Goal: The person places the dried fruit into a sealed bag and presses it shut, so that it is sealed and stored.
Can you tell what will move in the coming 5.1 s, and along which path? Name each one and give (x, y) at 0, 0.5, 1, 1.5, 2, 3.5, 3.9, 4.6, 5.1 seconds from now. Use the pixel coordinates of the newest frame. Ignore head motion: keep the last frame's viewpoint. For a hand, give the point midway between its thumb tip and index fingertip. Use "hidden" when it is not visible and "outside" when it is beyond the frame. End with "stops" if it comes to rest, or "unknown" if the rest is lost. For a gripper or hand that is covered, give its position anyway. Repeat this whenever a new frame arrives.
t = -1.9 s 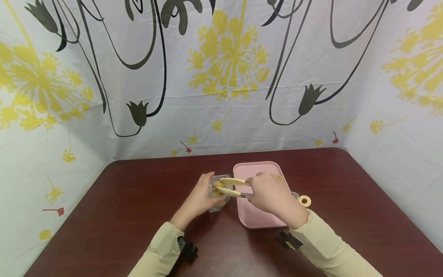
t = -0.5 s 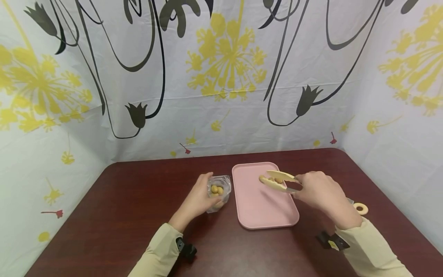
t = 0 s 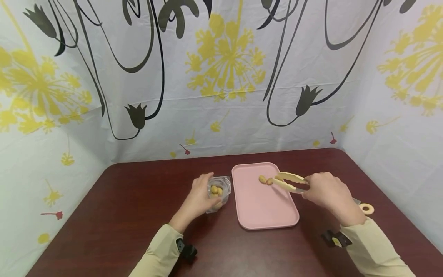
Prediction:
metal tongs with yellow tips: (316, 192) (314, 190) (313, 190) (300, 191) (273, 192) (285, 188) (296, 189) (304, 191) (305, 193)
yellow-brown dried fruit: (278, 178) (278, 178) (278, 177) (260, 175) (233, 180) hidden hidden hidden hidden
left hand: (221, 186) (221, 185) (220, 186) (220, 187) (221, 188) (221, 196) (221, 196) (219, 191) (219, 188)
right hand: (310, 194) (309, 193) (307, 191) (292, 191) (267, 191) (276, 186) (289, 189) (297, 191) (299, 194)

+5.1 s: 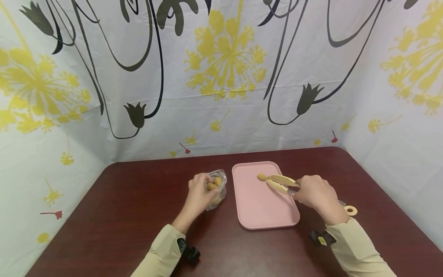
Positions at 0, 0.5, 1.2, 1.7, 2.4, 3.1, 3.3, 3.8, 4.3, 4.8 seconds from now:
metal tongs with yellow tips: (306, 192) (305, 191) (280, 189) (257, 188) (255, 187) (285, 185) (290, 185) (295, 187) stops
yellow-brown dried fruit: (269, 178) (267, 177) (237, 175) (216, 179) hidden hidden hidden hidden hidden hidden
right hand: (300, 194) (297, 192) (272, 189) (252, 191) (250, 189) (278, 186) (283, 186) (288, 188) (290, 189) (293, 191)

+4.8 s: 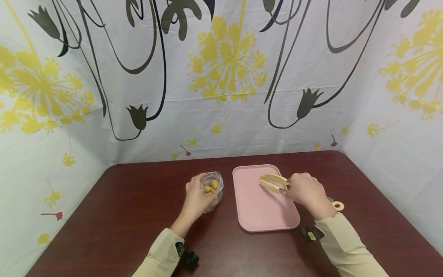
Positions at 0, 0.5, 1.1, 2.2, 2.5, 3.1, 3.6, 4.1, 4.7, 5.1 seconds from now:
metal tongs with yellow tips: (298, 191) (297, 191) (286, 188) (252, 192) (255, 190) (270, 192) (288, 194) (306, 190) stops
yellow-brown dried fruit: (263, 178) (262, 180) (246, 174) (210, 183) hidden hidden hidden hidden hidden hidden
right hand: (293, 194) (292, 193) (279, 189) (248, 195) (251, 194) (265, 193) (283, 191) (304, 185) (314, 180) (312, 180)

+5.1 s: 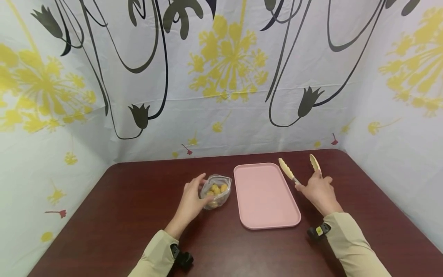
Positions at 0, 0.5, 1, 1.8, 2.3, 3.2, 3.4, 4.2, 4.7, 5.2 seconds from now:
clear zip bag: (216, 192) (217, 192) (217, 192) (218, 192) (219, 196) (227, 186) (228, 186) (225, 187) (222, 189) (221, 185)
left hand: (213, 185) (213, 192) (211, 191) (211, 195) (209, 194) (212, 184) (214, 182) (215, 176) (211, 172) (205, 170)
right hand: (313, 178) (313, 178) (314, 178) (249, 183) (238, 186) (249, 171) (249, 170) (249, 176) (247, 196) (246, 194)

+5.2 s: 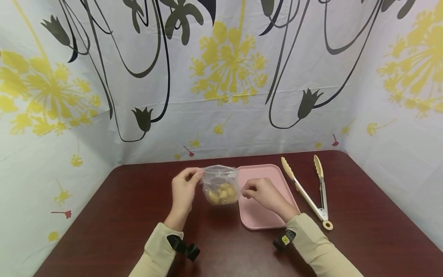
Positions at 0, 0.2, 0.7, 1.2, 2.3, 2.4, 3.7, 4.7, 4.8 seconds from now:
clear zip bag: (221, 185) (220, 186) (220, 184) (224, 185) (221, 185) (223, 185) (229, 173) (235, 173) (236, 173)
left hand: (206, 171) (204, 168) (200, 166) (205, 164) (207, 163) (207, 164) (226, 196) (227, 200) (226, 202)
right hand: (247, 194) (250, 196) (254, 198) (257, 200) (241, 172) (241, 170) (248, 155) (261, 147) (262, 146)

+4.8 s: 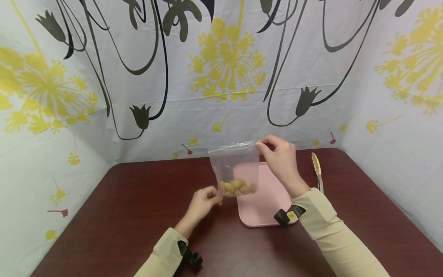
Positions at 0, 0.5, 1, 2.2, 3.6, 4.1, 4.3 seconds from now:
clear zip bag: (235, 170) (237, 171) (235, 178) (232, 180) (229, 183) stops
left hand: (225, 199) (225, 204) (226, 208) (218, 162) (220, 166) stops
right hand: (261, 144) (264, 143) (258, 150) (254, 160) (242, 163) (239, 162) (237, 162)

